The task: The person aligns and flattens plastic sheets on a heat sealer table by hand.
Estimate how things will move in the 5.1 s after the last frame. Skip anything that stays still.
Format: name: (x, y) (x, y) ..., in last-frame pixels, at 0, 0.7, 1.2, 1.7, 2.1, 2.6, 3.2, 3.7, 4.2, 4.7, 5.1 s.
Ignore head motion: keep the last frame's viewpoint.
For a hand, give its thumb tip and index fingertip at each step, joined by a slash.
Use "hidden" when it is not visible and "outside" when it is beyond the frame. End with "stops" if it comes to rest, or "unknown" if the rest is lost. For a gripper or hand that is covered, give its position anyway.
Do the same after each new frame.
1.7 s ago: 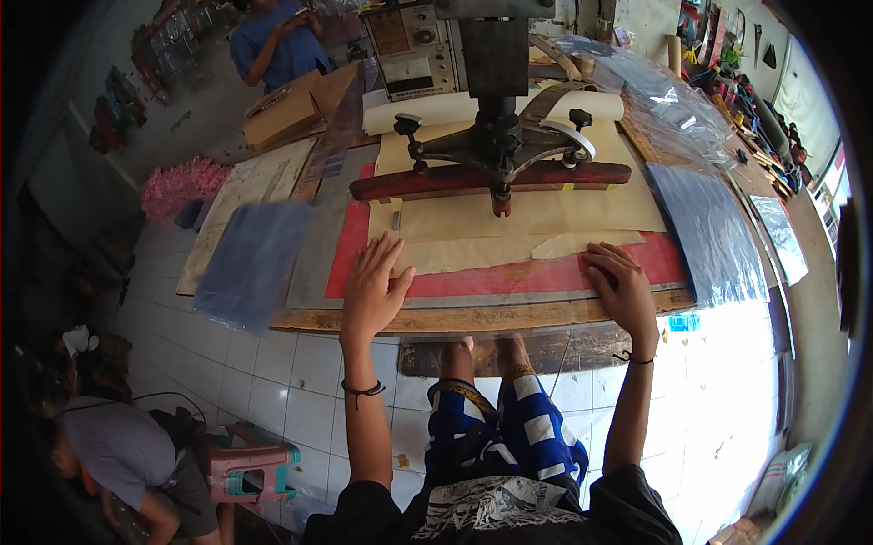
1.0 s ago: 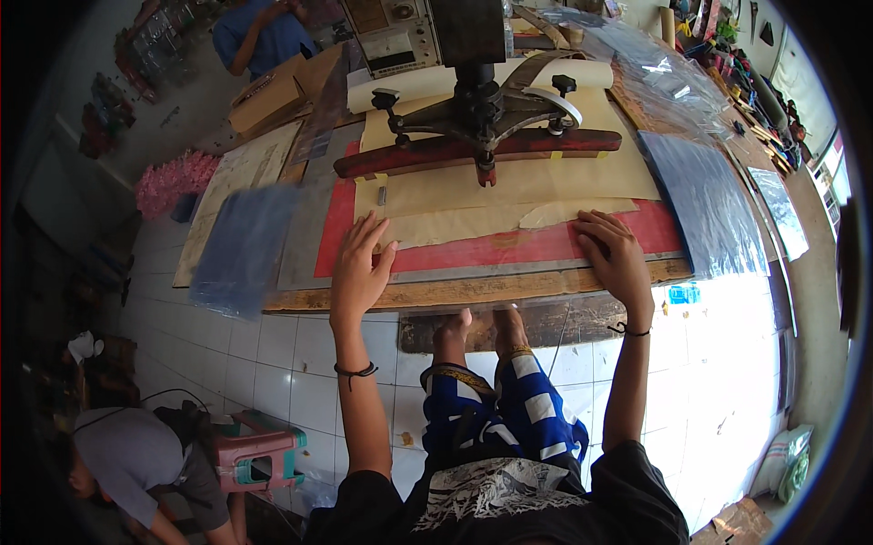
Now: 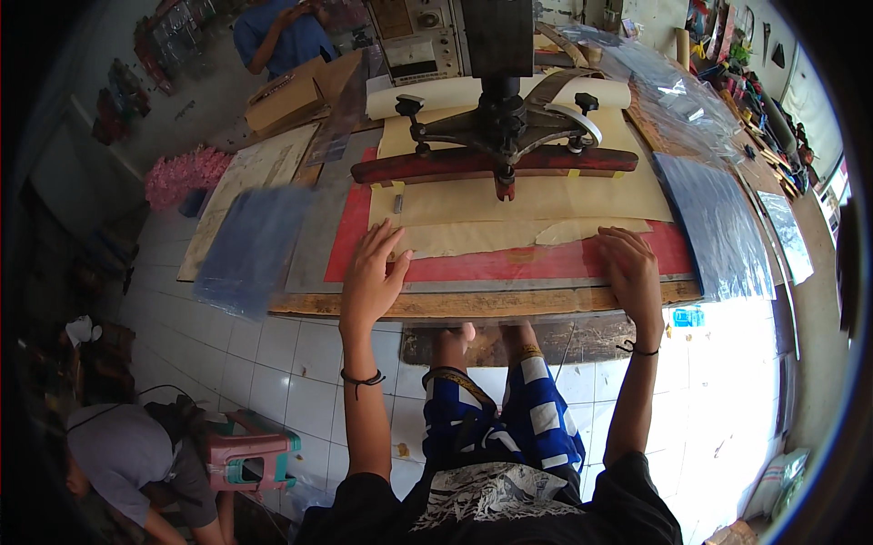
clear plastic sheet: (498, 255) (486, 259) (492, 264) (502, 262) (504, 271) (342, 258) (262, 249) (254, 242) (254, 243) hidden hidden
clear plastic sheet: hidden hidden hidden hidden hidden hidden hidden (712, 227) (715, 231) (710, 223) (549, 266)
left hand: (408, 252)/(399, 227) (424, 260)/(415, 229) (432, 264)/(423, 231) (465, 275)/(459, 260) (517, 259)/(507, 237) (284, 234)/(292, 233) (231, 286)/(222, 268) (261, 266)/(236, 255) (255, 262)/(235, 257) (347, 272)/(346, 248) (514, 267)/(508, 233)
right hand: (603, 251)/(598, 237) (551, 247)/(544, 219) (571, 249)/(564, 220) (572, 226)/(574, 206) (563, 271)/(562, 256) (596, 209)/(592, 202) (713, 197)/(714, 186) (671, 187)/(676, 172) (660, 179)/(664, 157) (705, 180)/(700, 185) (557, 317)/(543, 278)

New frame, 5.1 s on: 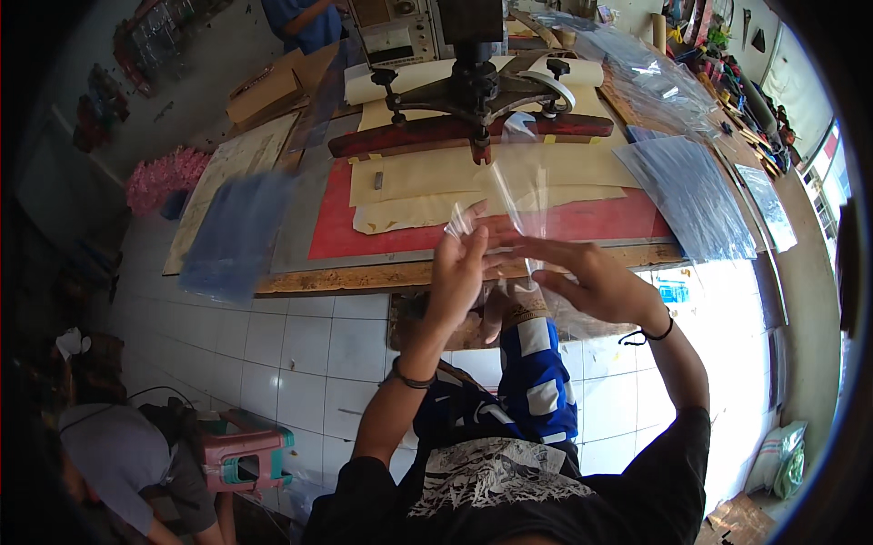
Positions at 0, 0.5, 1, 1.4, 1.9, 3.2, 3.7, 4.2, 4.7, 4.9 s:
clear plastic sheet: (529, 225) (490, 232) (484, 217) (472, 235) (467, 227) (473, 217) (472, 221) stops
left hand: (495, 227)/(488, 198) (407, 223)/(400, 201) (403, 186)/(394, 190) (395, 203)/(383, 189) (404, 188)/(397, 188) (416, 179)/(400, 158) (406, 184)/(396, 168) (392, 225)/(390, 205) (382, 227)/(379, 208) (382, 227)/(380, 208)
right hand: (541, 273)/(524, 236) (573, 241)/(590, 211) (556, 240)/(565, 216) (541, 268)/(547, 241) (540, 239)/(544, 211) (520, 184)/(528, 160) (526, 176)/(530, 157) (578, 196)/(577, 194) (573, 202)/(572, 199) (571, 205)/(571, 201)

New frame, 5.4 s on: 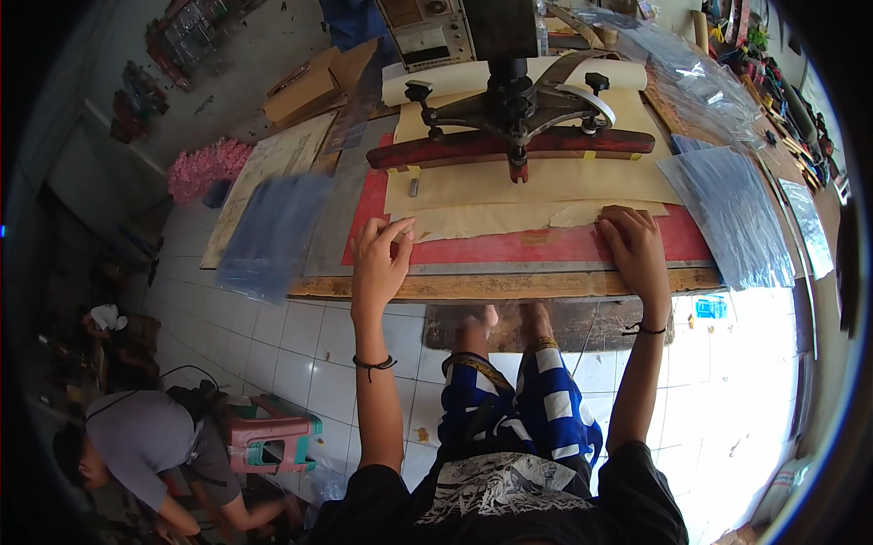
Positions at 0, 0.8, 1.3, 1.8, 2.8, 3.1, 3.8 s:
clear plastic sheet: (507, 237) (504, 234) (504, 234) (506, 233) (511, 235) (511, 236) (527, 249)
left hand: (409, 236)/(411, 221) (405, 235)/(406, 222) (404, 237)/(405, 224) (406, 235)/(406, 223) (478, 234)/(460, 196) (482, 241)/(476, 215) (505, 219)/(498, 183)
right hand: (605, 224)/(605, 218) (602, 224)/(602, 219) (602, 225)/(602, 221) (603, 224)/(603, 219) (570, 212)/(562, 182) (581, 235)/(573, 212) (566, 215)/(566, 182)

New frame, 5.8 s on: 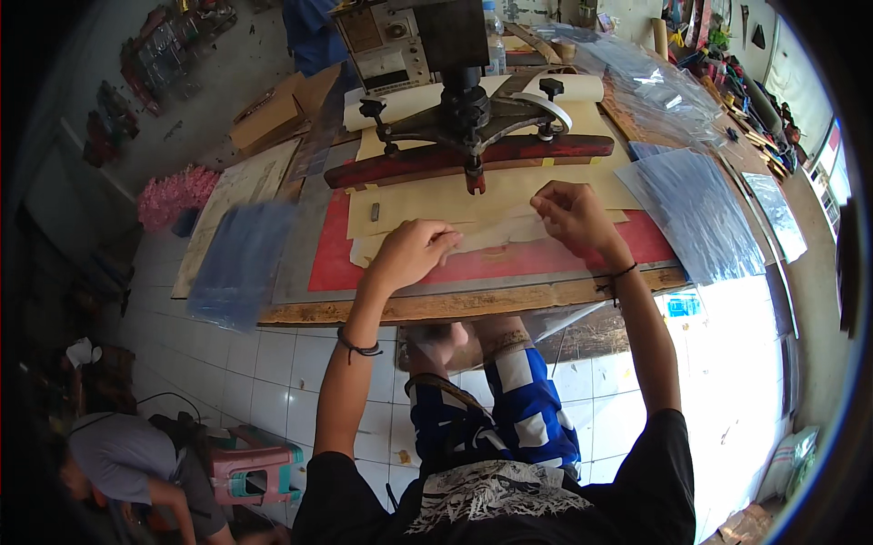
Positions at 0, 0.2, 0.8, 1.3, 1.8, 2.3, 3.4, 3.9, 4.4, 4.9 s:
clear plastic sheet: (499, 266) (472, 266) (482, 262) (480, 266) (478, 255) (475, 255) (473, 257) stops
left hand: (466, 234)/(461, 240) (404, 227)/(399, 235) (460, 243)/(444, 207) (447, 239)/(432, 203) (429, 234)/(412, 204) (416, 216)/(397, 192) (389, 260)/(381, 232) stops
right hand: (532, 205)/(536, 211) (535, 193)/(541, 200) (514, 213)/(512, 189) (499, 231)/(502, 195) (531, 228)/(537, 192) unknown

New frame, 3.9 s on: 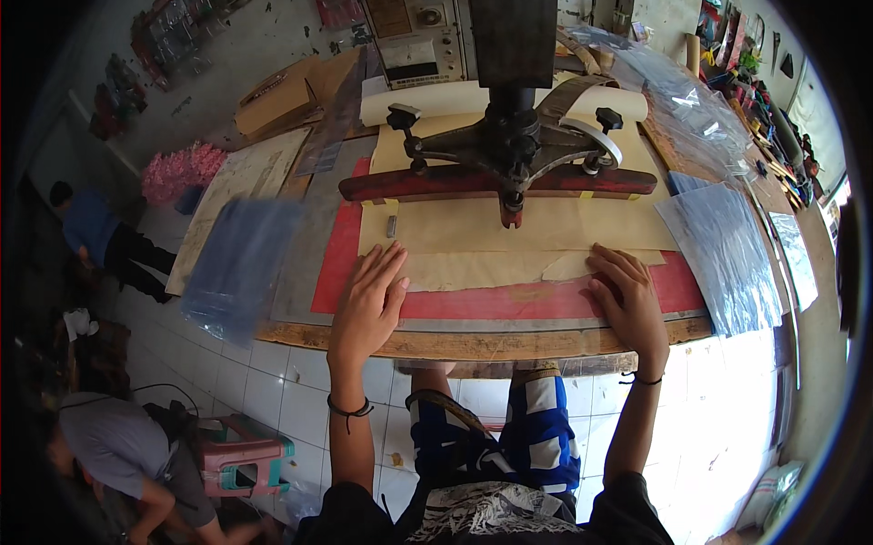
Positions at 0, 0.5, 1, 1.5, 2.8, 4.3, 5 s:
left hand: (405, 281)/(401, 249) (405, 281)/(402, 248) (410, 282)/(407, 248) (410, 282)/(404, 247) (409, 281)/(399, 246) (388, 274)/(388, 253) (387, 273)/(386, 255)
right hand: (593, 287)/(594, 261) (591, 284)/(591, 256) (585, 273)/(584, 242) (582, 272)/(579, 240) (582, 270)/(582, 240) (590, 280)/(588, 259) (590, 288)/(588, 267)

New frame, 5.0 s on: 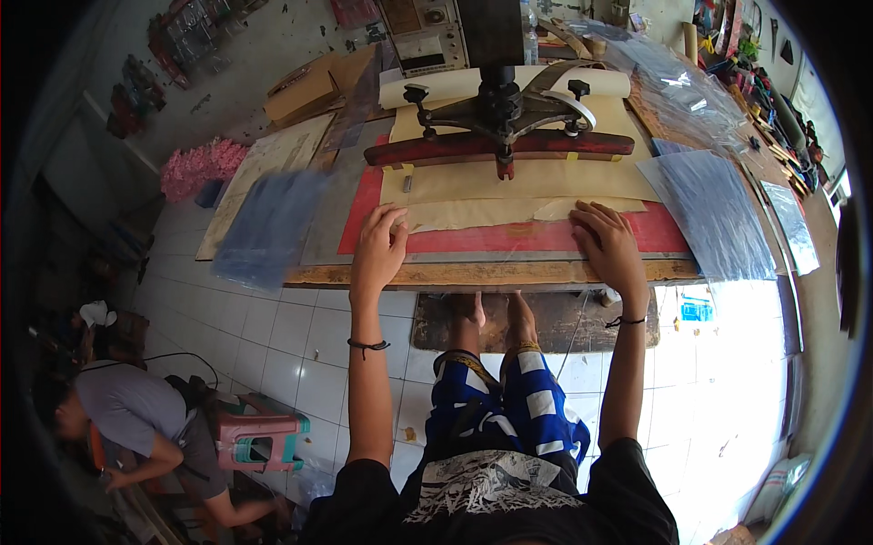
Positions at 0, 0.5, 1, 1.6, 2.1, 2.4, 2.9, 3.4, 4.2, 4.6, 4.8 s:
clear plastic sheet: (494, 234) (494, 233) (495, 235) (494, 232) (493, 233) (490, 232) (492, 236) (499, 248) (514, 261) (517, 278) (522, 278)
left hand: (404, 223)/(403, 209) (403, 223)/(402, 209) (403, 224)/(404, 209) (400, 220)/(400, 210) (409, 226)/(404, 207) (420, 231)/(414, 205) (437, 242)/(432, 212) (452, 255)/(442, 252) (532, 238)/(522, 225) (520, 252)/(522, 225) (523, 255)/(520, 223)

